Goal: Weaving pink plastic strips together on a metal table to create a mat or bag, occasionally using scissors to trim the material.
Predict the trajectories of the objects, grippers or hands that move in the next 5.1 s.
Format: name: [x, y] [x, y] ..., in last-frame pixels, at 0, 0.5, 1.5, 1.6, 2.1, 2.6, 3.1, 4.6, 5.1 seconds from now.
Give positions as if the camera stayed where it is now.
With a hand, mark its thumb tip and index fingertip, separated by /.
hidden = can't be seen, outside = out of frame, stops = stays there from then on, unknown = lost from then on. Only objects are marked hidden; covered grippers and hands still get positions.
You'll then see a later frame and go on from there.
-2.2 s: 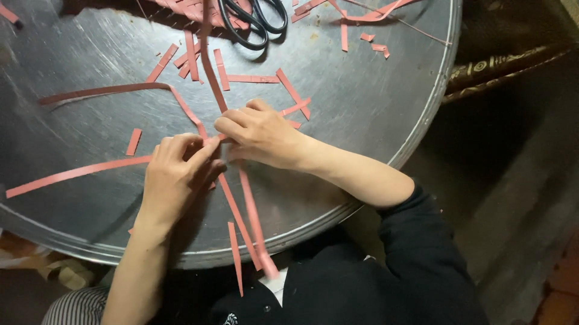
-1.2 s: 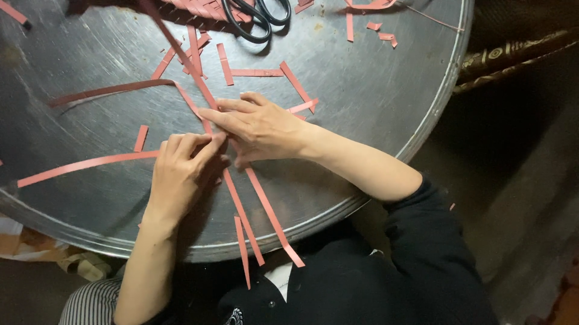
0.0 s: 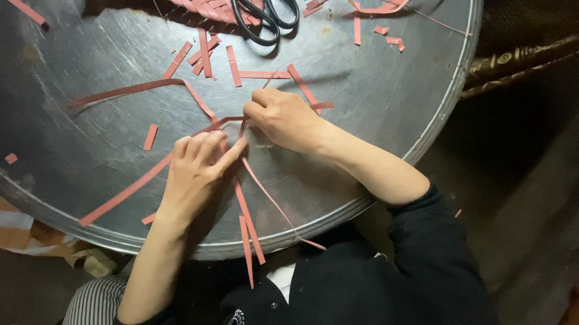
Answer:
long pink plastic strip: [242, 149] [238, 144] [241, 141] [241, 141] [233, 135] [248, 138] [274, 106] [176, 121] [175, 118]
long pink plastic strip: [204, 132] [207, 135] [215, 140] [215, 140] [195, 140] [220, 103] [281, 81] [170, 97] [170, 94]
long bent pink plastic strip: [208, 112] [211, 116] [218, 115] [218, 115] [216, 111] [227, 110] [266, 99] [170, 105] [170, 103]
left hand: [233, 158]/[244, 143] [223, 152]/[239, 141] [229, 157]/[241, 147] [227, 151]/[240, 142] [235, 153]/[233, 141] [253, 177]/[246, 167] [204, 307]/[207, 286] [184, 269]/[179, 268] [187, 267]/[179, 264]
right hand: [252, 117]/[257, 115] outside/[383, 7] [259, 131]/[255, 133] [260, 132]/[256, 135] [243, 163]/[223, 125] [248, 154]/[230, 116] [277, 124]/[266, 100] [187, 134]/[173, 120] [185, 134]/[172, 118]

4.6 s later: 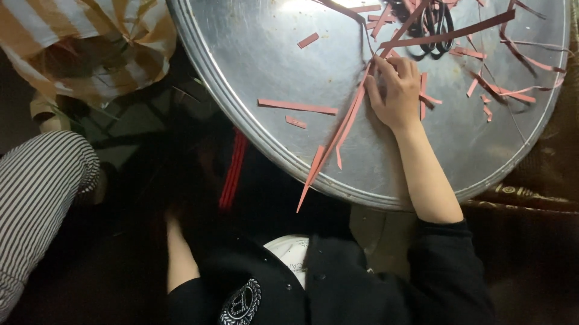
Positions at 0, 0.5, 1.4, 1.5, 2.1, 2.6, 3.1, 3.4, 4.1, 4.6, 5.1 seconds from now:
long pink plastic strip: [375, 61] [379, 59] [381, 57] [380, 58] [386, 65] [377, 66] [377, 71] [375, 72] [374, 76] [383, 75] [379, 72]
long pink plastic strip: [394, 43] [399, 41] [401, 36] [399, 36] [410, 42] [398, 48] hidden hidden hidden hidden [357, 25]
long pink strip with kinked end: hidden hidden hidden hidden hidden [131, 67] [357, 97] [362, 88] [374, 96] [396, 92] [449, 76]
long bent pink plastic strip: [370, 50] [374, 48] [374, 48] [374, 48] [382, 52] [371, 51] [364, 55] [364, 55] [367, 53] [371, 52] [380, 55]
left hand: [190, 190]/[182, 187] [195, 191]/[186, 184] [181, 195]/[181, 181] [177, 185]/[174, 181] [152, 174]/[152, 171] [145, 103]/[153, 92] [334, 111]/[339, 102] [335, 101]/[341, 97] [354, 97]/[366, 95] [387, 94]/[372, 87] [366, 75]/[359, 75]
right hand: [370, 76]/[374, 59] [373, 74]/[377, 57] [373, 74]/[378, 57] [374, 73]/[378, 57] [383, 79]/[383, 63] [372, 80]/[374, 63] [378, 83]/[375, 73] [373, 87]/[370, 75] [395, 78]/[394, 79] [406, 97]/[420, 83] [458, 86]/[457, 72]

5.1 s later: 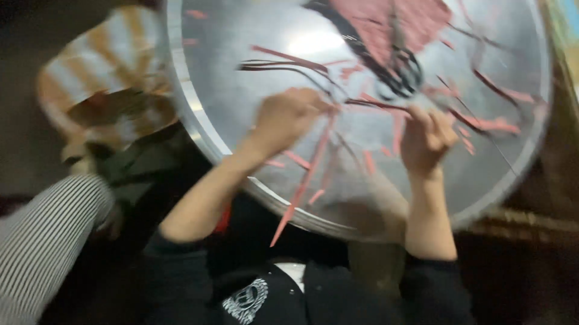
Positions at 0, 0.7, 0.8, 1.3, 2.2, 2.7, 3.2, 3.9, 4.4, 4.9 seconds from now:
long pink plastic strip: [335, 107] [342, 116] [341, 111] [346, 121] [352, 121] [353, 123] [360, 131] [341, 129] [343, 123] [351, 115]
long pink plastic strip: [303, 72] [342, 74] [343, 70] [356, 81] [400, 76] stops
long pink strip with kinked end: [403, 108] [383, 101] [371, 105] [392, 112] [427, 107] [426, 118] stops
long bent pink plastic strip: [337, 92] [339, 95] [342, 89] [340, 96] [332, 91] [339, 97] [346, 93] [347, 94] [349, 92] [357, 89]
left hand: [322, 110]/[318, 110] [345, 125]/[337, 102] [345, 120]/[338, 97] [347, 127]/[347, 106] [334, 115]/[339, 100] [340, 126]/[345, 102] [343, 143]/[349, 101] [348, 145]/[353, 97] [350, 143]/[356, 106] [355, 157]/[363, 106]
right hand: [408, 117]/[409, 105] [389, 109]/[380, 109] [379, 109]/[370, 111] [392, 117]/[395, 111] [422, 111]/[427, 108] [353, 123]/[360, 119] [369, 128]/[365, 115] [342, 144]/[346, 124] [335, 141]/[348, 121] [403, 115]/[417, 108]

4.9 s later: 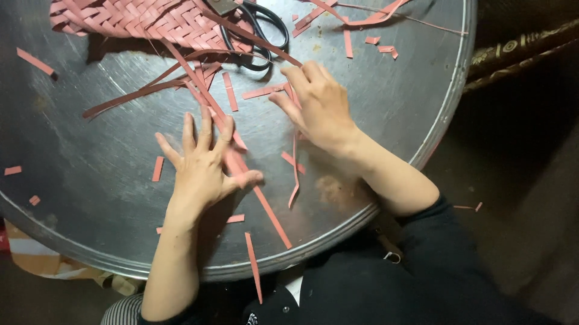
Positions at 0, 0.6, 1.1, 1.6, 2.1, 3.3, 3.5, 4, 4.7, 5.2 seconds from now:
long pink plastic strip: [232, 134] [230, 133] [236, 139] [240, 140] [241, 140] [242, 142] [241, 142] [242, 146] stops
long pink plastic strip: [231, 52] [231, 52] [231, 52] [231, 52] [231, 52] [231, 52] [231, 52] [273, 85] [436, 89] [234, 168]
long pink strip with kinked end: [301, 67] [287, 87] [294, 66] [263, 95] [261, 97] [215, 138] [214, 144] [215, 143] [211, 145] [210, 145]
long bent pink plastic strip: [208, 110] [206, 108] [208, 107] [215, 106] [218, 107] [221, 110] [220, 109] [218, 112] stops
left hand: [264, 179]/[231, 119] [231, 144]/[236, 131] [251, 170]/[239, 128] [251, 173]/[245, 129] [252, 173]/[245, 127] [255, 174]/[240, 126] [254, 175]/[238, 132] [253, 172]/[237, 134] [258, 171]/[234, 135] [246, 173]/[236, 135]
right hand: [272, 98]/[280, 78] [287, 104]/[288, 94] [298, 69]/[285, 62] [262, 92]/[257, 93] [257, 95]/[252, 99] [260, 140]/[259, 145] [261, 140]/[260, 148] [265, 109]/[272, 102] [433, 92]/[441, 87] [245, 163]/[230, 161]

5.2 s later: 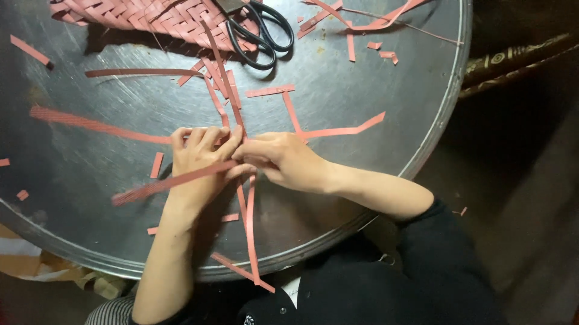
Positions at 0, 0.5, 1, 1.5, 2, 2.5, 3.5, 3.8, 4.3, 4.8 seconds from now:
long pink plastic strip: [240, 162] [246, 152] [245, 165] [242, 165] [242, 162] stops
left hand: [249, 169]/[240, 131] [249, 171]/[232, 147] [216, 170]/[232, 148] [230, 177]/[230, 145] [225, 170]/[235, 165] [219, 165]/[232, 163] [230, 170]/[233, 163] [229, 166]/[227, 159] stops
right hand: [250, 158]/[237, 156] [248, 151]/[238, 155] [259, 157]/[243, 163] [261, 156]/[249, 160] [262, 154]/[251, 160] [260, 156]/[247, 161] [264, 162]/[250, 164] [271, 159]/[248, 163] [274, 158]/[242, 173] [270, 160]/[250, 173]

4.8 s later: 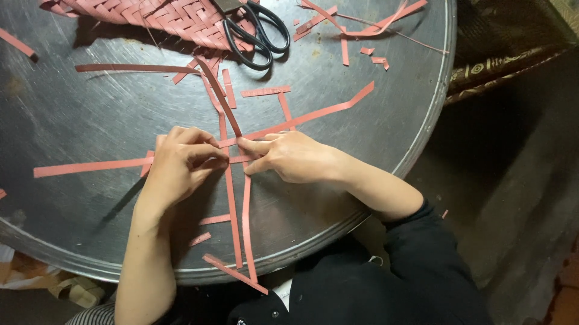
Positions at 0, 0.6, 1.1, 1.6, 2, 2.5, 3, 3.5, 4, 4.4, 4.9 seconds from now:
left hand: [222, 167]/[224, 162] [222, 165]/[229, 169] [220, 169]/[235, 165] [219, 165]/[231, 165] [224, 166]/[238, 165] [225, 167]/[243, 158] [224, 170]/[244, 159] [216, 172]/[241, 163] stops
right hand: [268, 161]/[247, 174] [272, 162]/[250, 174] [272, 161]/[250, 174] [273, 164]/[249, 175] [272, 164]/[249, 175] [277, 167]/[249, 177] [278, 166]/[249, 170] [270, 175]/[267, 173] [259, 213]/[248, 211] [245, 186]/[237, 165] [244, 164]/[240, 155]

